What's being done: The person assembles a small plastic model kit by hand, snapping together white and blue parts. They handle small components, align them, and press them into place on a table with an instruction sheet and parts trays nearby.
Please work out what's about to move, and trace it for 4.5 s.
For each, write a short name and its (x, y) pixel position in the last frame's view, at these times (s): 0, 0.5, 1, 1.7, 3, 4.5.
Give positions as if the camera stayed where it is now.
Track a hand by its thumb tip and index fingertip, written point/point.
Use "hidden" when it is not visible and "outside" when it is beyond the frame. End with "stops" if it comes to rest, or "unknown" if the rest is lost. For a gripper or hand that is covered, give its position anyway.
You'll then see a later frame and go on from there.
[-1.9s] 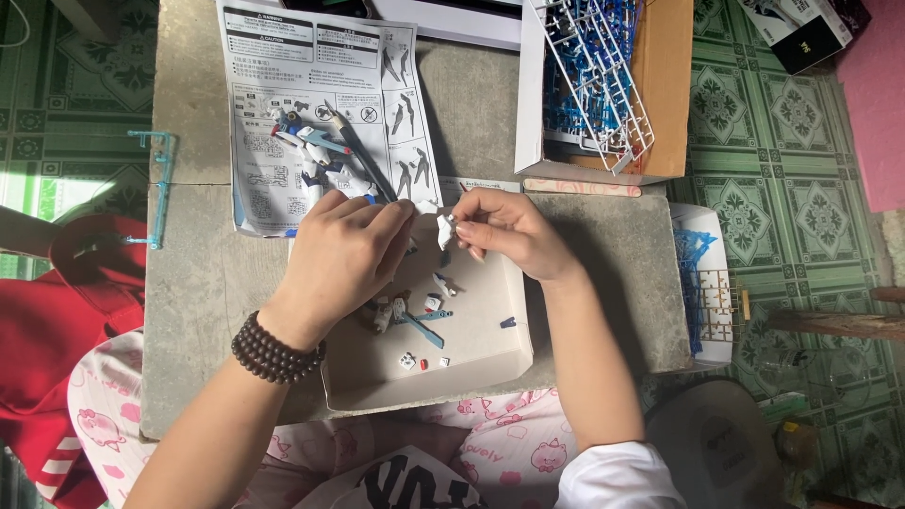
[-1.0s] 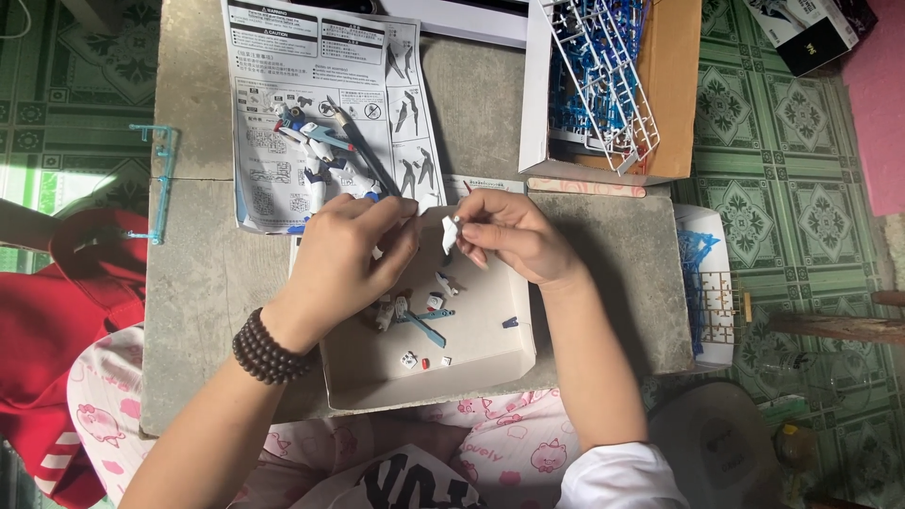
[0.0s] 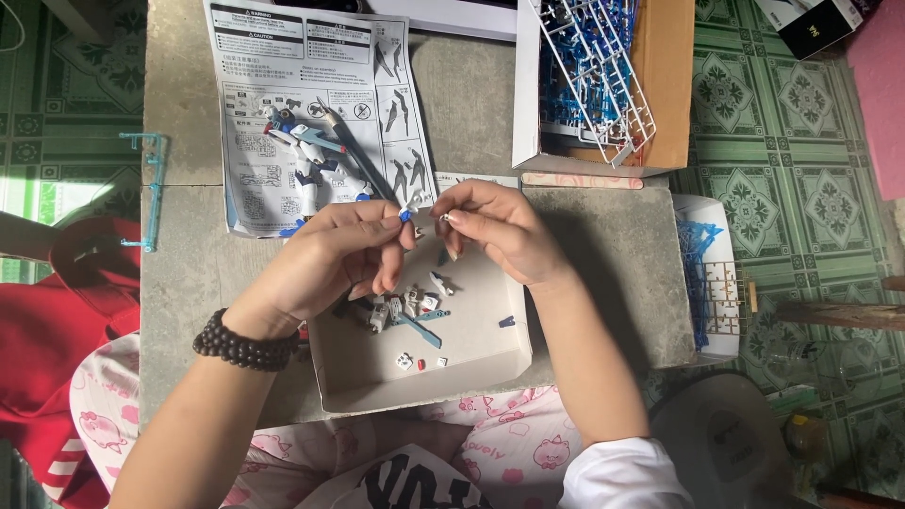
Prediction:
blue and white model part: (409, 211) (409, 212) (412, 213) (415, 218) (422, 222) (426, 242)
small white connector piece: (447, 218) (450, 217) (446, 222) (443, 224) (429, 210) (428, 229)
left hand: (390, 217)/(403, 243) (386, 218)/(399, 242) (391, 219)/(407, 242) (397, 224)/(410, 249) (412, 237)/(418, 267) (420, 250)/(416, 288)
right hand: (455, 215)/(437, 210) (460, 217)/(440, 204) (448, 236)/(445, 211) (448, 224)/(437, 209) (435, 221)/(441, 208) (435, 225)/(427, 217)

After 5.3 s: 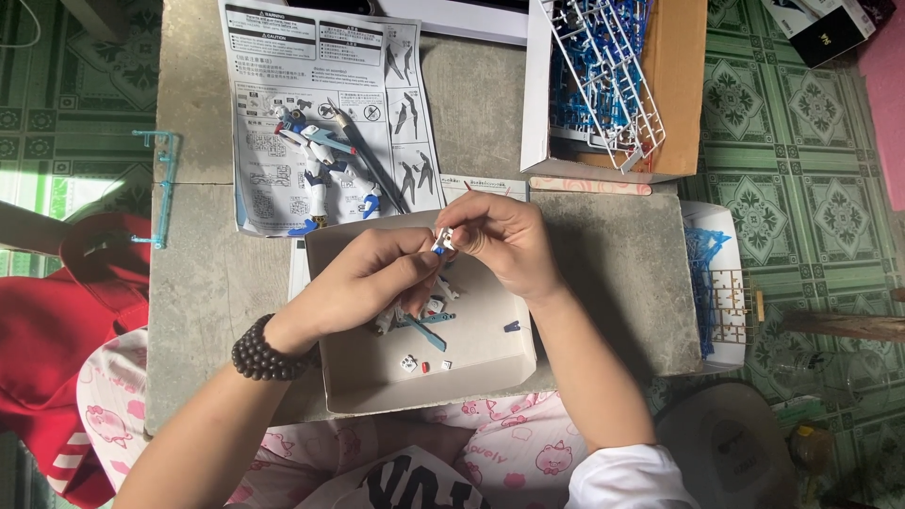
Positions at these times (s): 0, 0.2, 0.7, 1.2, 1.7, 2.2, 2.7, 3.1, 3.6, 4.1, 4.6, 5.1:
blue and white model part: (440, 246) (436, 235) (432, 231) (436, 237) (437, 241) (436, 240) (433, 230) (435, 229) (439, 211) (440, 213) (433, 214) (429, 221)
left hand: (429, 257)/(431, 294) (430, 252)/(427, 276) (417, 219)/(423, 265) (422, 222)/(425, 275) (423, 222)/(429, 276) (423, 220)/(431, 273) (437, 243)/(427, 219) (436, 240)/(432, 229) (427, 225)/(430, 219) (428, 226)/(432, 219) (421, 217)/(426, 215) (414, 217)/(426, 221)

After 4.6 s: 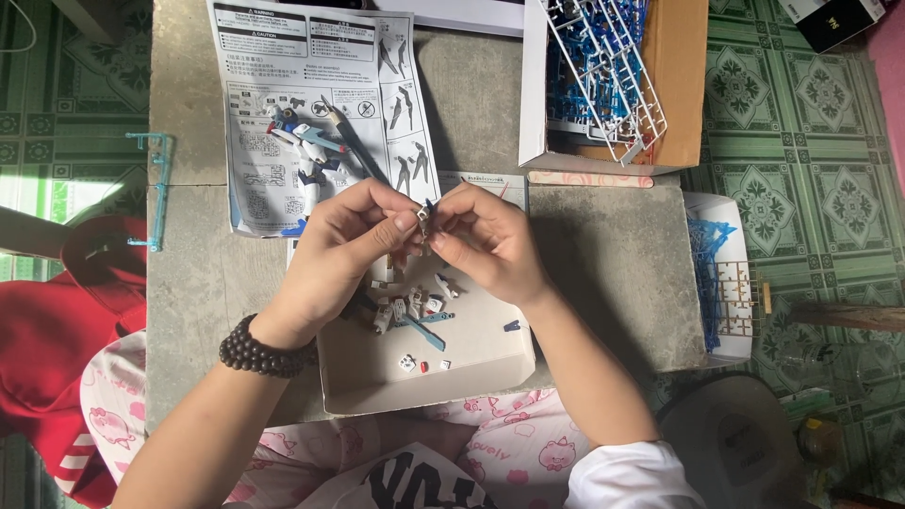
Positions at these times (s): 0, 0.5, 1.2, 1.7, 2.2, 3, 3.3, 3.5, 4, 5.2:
white elongated model part: (416, 303) (416, 303) (416, 303) (416, 303) (416, 276) (415, 229) (420, 217) (426, 218) (433, 219) (453, 195)
blue and white model part: (426, 212) (422, 219) hidden hidden (416, 231) hidden hidden hidden hidden hidden
small white connector piece: (424, 225) (422, 232) (433, 238) (432, 237) (431, 235) (429, 234) (435, 218) (432, 221) hidden (466, 196)
left hand: (412, 216)/(418, 213) (405, 216)/(419, 219) (421, 246)/(422, 243) (407, 261)/(426, 258) (406, 295)/(406, 273) (404, 234)/(409, 225) (416, 226)/(411, 214) (418, 225)/(419, 220) (420, 226)/(427, 224) (406, 250)/(402, 244)
right hand: (431, 238)/(431, 223) (437, 238)/(436, 228) (447, 240)/(425, 226) (445, 235)/(427, 229) (440, 234)/(427, 233) (444, 238)/(422, 216) (451, 221)/(438, 207) (442, 226)/(432, 211) (443, 231)/(435, 219) (455, 201)/(444, 188)

